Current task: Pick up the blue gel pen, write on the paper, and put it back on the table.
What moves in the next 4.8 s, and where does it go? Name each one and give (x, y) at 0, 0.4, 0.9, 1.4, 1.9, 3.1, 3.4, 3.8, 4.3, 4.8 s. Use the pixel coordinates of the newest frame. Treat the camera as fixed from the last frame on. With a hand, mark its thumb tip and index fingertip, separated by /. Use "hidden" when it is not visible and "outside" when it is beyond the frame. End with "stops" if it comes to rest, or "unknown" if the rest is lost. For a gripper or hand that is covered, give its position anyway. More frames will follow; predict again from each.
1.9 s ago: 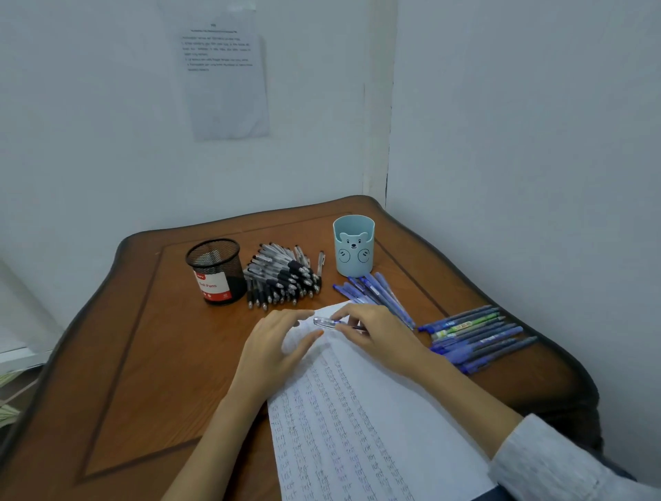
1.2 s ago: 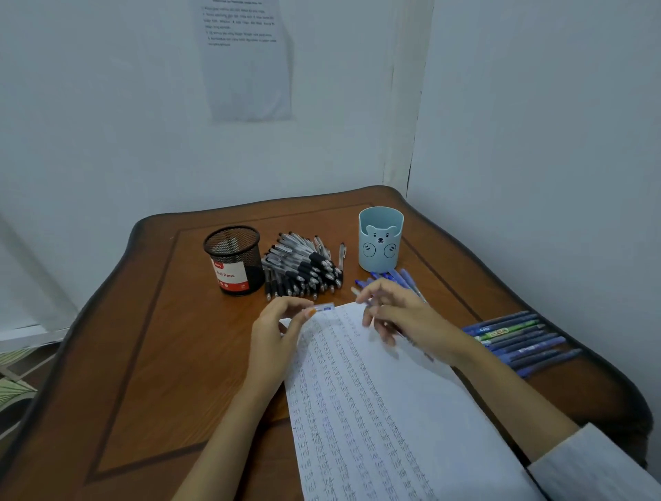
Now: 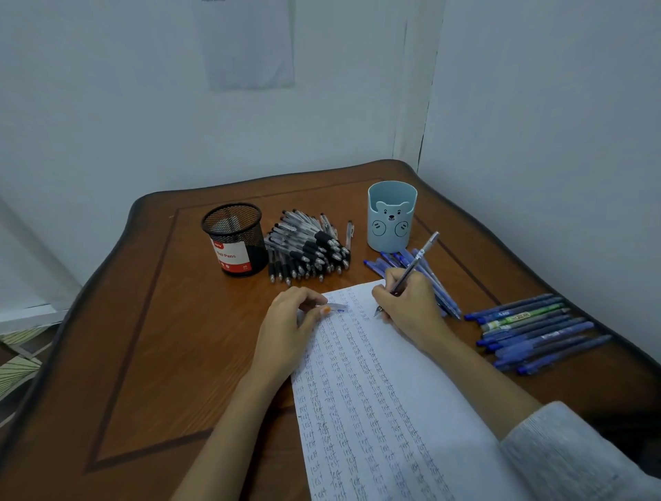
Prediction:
clear-barrel blue gel pen: (407, 274) (401, 280) (400, 280) (401, 279) (402, 277) (390, 280) (386, 290) (384, 286) (394, 281) (424, 281)
clear pen cap: (337, 307) (337, 307) (337, 307) (337, 307) (337, 307) (344, 292) (338, 295) (336, 293) (367, 265) hidden
left hand: (327, 306)/(328, 303) (328, 306)/(328, 303) (328, 307)/(329, 303) (328, 307)/(329, 303) (329, 307)/(329, 304) (331, 294)/(332, 290) (323, 296)/(328, 294) (320, 291)/(325, 289) (341, 305)/(344, 301) (364, 336)/(357, 304)
right hand: (377, 288)/(392, 298) (367, 292)/(384, 304) (371, 295)/(385, 301) (373, 296)/(386, 302) (376, 299)/(383, 302) (359, 282)/(355, 286) (352, 299)/(346, 289) (359, 288)/(349, 283) (412, 291)/(409, 288) (441, 283)/(436, 280)

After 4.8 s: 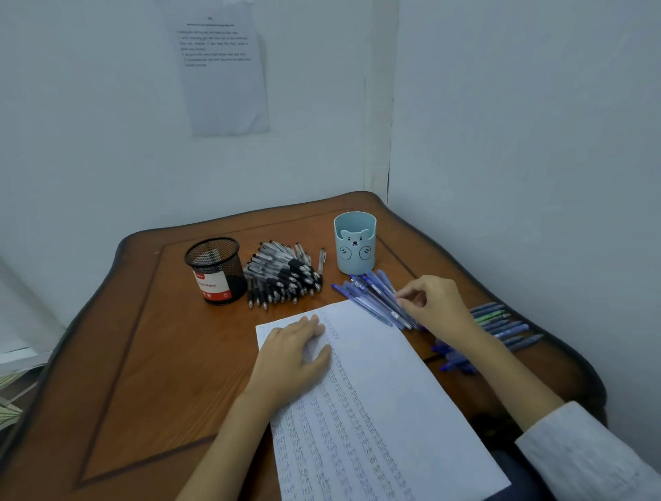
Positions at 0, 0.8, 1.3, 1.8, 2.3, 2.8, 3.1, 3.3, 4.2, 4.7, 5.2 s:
blue ballpoint pen: (457, 314) (447, 313) (377, 306) (386, 322) (362, 286) (369, 293) (367, 299) (365, 300) (367, 299) (366, 299) (370, 295)
right hand: (398, 298)/(395, 296) (435, 317)/(432, 316) (362, 300)/(341, 281) (354, 302)/(340, 292) (330, 287)/(345, 302) (327, 297)/(352, 310) (340, 310)/(351, 318) (340, 313)/(351, 320) (345, 313)/(354, 318) (344, 313)/(355, 319) (345, 291)/(354, 314)

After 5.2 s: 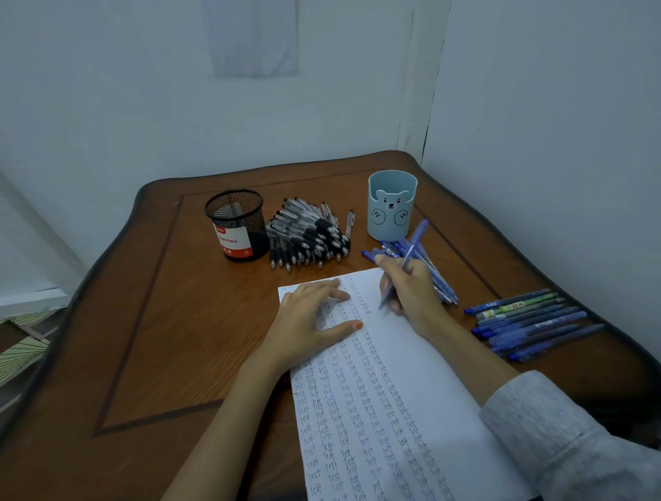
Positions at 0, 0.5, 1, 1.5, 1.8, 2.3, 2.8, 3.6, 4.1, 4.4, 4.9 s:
blue ballpoint pen: (404, 264) (393, 274) (388, 271) (408, 266) (415, 272) hidden hidden hidden hidden hidden hidden
blue ballpoint pen: (507, 301) (507, 301) (507, 301) (507, 301) (507, 301) (494, 302) (490, 271) (428, 282) (413, 264) (412, 269) (407, 275)
right hand: (377, 258)/(387, 285) (369, 258)/(376, 253) (369, 256)/(366, 253) (409, 268)/(414, 267) (423, 265)/(425, 256) (483, 301)/(470, 287) (467, 248)/(456, 256) (434, 212)/(387, 226) (381, 244)/(369, 264) (366, 263)/(381, 282) (381, 286)/(390, 294)

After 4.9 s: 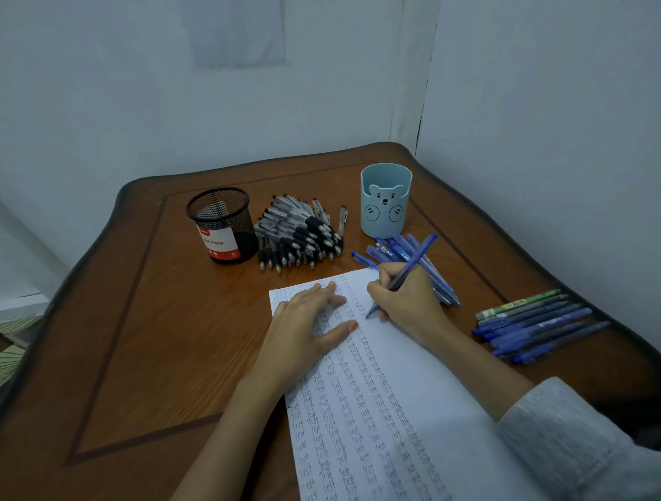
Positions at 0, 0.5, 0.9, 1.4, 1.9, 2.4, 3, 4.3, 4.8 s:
blue ballpoint pen: (403, 274) (400, 276) (402, 275) (403, 274) (405, 264) (384, 290) (388, 303) hidden hidden
right hand: (377, 286)/(385, 296) (373, 287)/(385, 298) (375, 285)/(386, 295) (376, 285)/(384, 295) (383, 246)/(381, 273) (367, 263)/(367, 244) (368, 278)/(369, 261) (467, 289)/(460, 285) (479, 325)/(466, 319)

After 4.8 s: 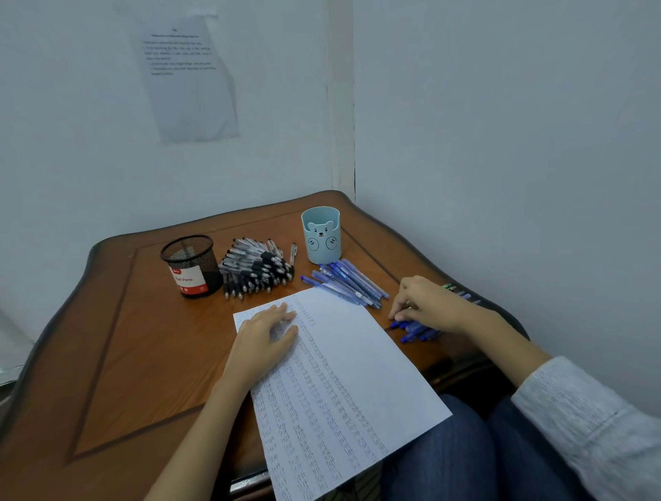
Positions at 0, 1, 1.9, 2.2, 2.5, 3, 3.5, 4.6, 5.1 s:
blue ballpoint pen: (421, 318) (356, 322) (333, 285) (334, 284) (342, 287) (338, 291) (340, 290) (334, 283) (321, 284)
right hand: (393, 314)/(385, 313) (317, 289)/(319, 290) (305, 280)/(311, 295) (301, 284)/(314, 304) (321, 302)/(329, 306) (318, 305)/(326, 309) (320, 306)/(327, 310) (322, 273)/(318, 273) (304, 286)/(310, 273)

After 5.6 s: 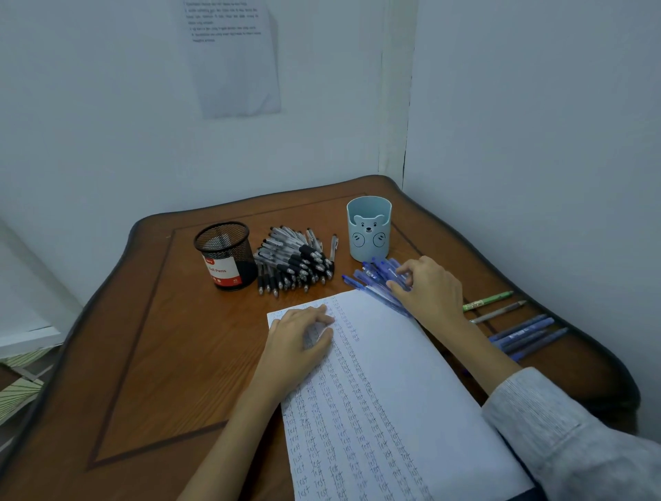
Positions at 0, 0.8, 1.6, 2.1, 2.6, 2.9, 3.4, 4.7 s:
blue ballpoint pen: (513, 330) (513, 330) (455, 322) (402, 330) (384, 303) (385, 295) (387, 297) (390, 302)
right hand: (388, 276)/(397, 266) (464, 311)/(456, 313) (427, 319)/(417, 312) (360, 310)/(359, 303) (385, 284)/(361, 294) (358, 290)/(377, 295) (354, 285)/(371, 315) (367, 312)/(380, 320)

